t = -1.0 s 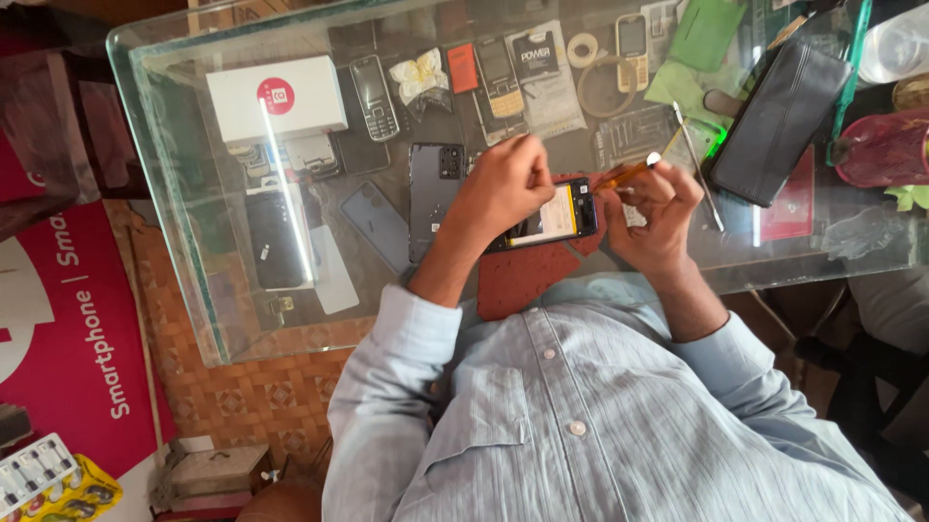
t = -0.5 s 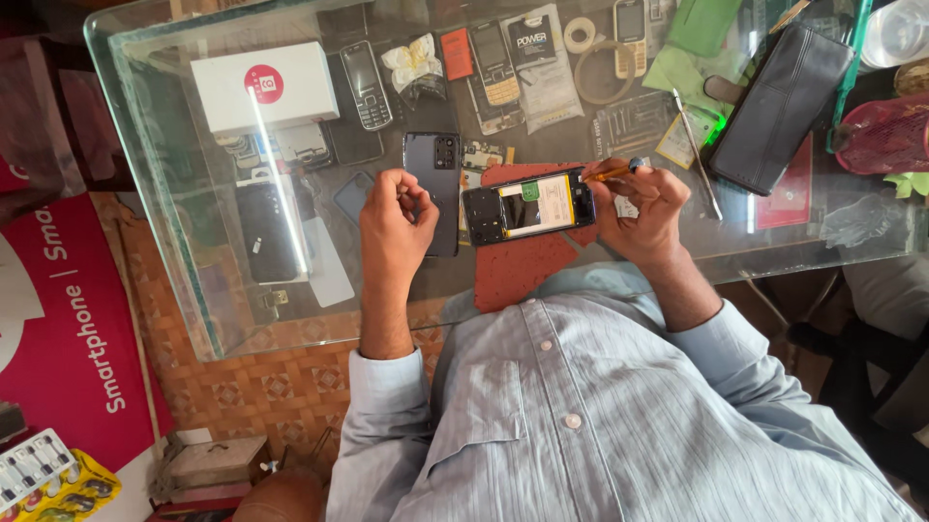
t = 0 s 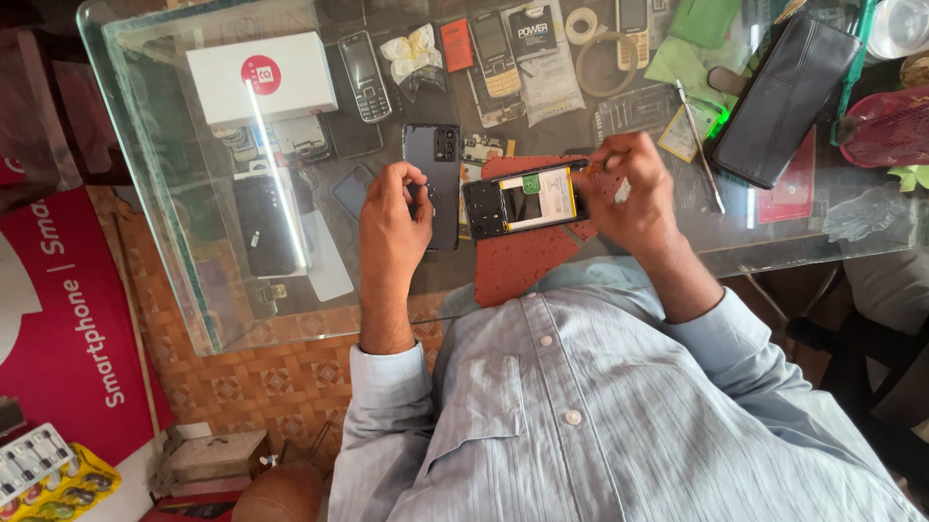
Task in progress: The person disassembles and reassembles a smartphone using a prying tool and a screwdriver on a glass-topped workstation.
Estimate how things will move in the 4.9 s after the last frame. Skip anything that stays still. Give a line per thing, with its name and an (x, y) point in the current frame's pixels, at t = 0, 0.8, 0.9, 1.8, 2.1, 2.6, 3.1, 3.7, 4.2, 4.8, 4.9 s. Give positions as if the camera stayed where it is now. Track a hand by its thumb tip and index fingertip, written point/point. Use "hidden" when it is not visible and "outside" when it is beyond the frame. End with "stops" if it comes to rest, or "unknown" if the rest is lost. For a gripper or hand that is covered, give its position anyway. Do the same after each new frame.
orange precision screwdriver: (595, 164) (595, 160) (598, 157) (601, 152) (612, 153) (659, 146) (662, 150) (663, 149) (658, 148) (618, 162) (622, 160)
left hand: (421, 190)/(412, 176) (558, 227)/(552, 186) (559, 227)/(553, 186) (559, 226)/(552, 187) (557, 211)/(550, 185) (578, 171)/(577, 161) (580, 165)/(573, 157) (579, 163)/(574, 162) (580, 174)/(570, 155) (562, 225)/(539, 183) (562, 223)/(539, 186)
right hand: (584, 173)/(611, 169) (595, 167)/(606, 144) (585, 178)/(608, 145) (586, 174)/(619, 134) (603, 166)/(635, 130) (642, 158)/(700, 121) (641, 163)/(702, 123) (642, 162)/(711, 120) (637, 167)/(707, 131) (606, 174)/(644, 150) (607, 174)/(648, 150)

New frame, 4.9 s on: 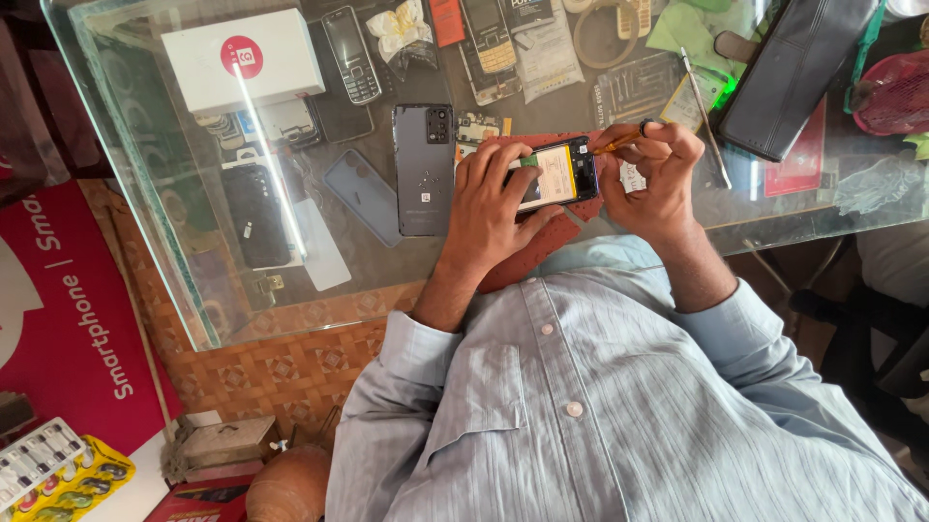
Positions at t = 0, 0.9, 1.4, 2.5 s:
right hand: (605, 156)/(647, 131) (584, 155)/(624, 126) (600, 161)/(639, 125) (609, 155)/(638, 125)

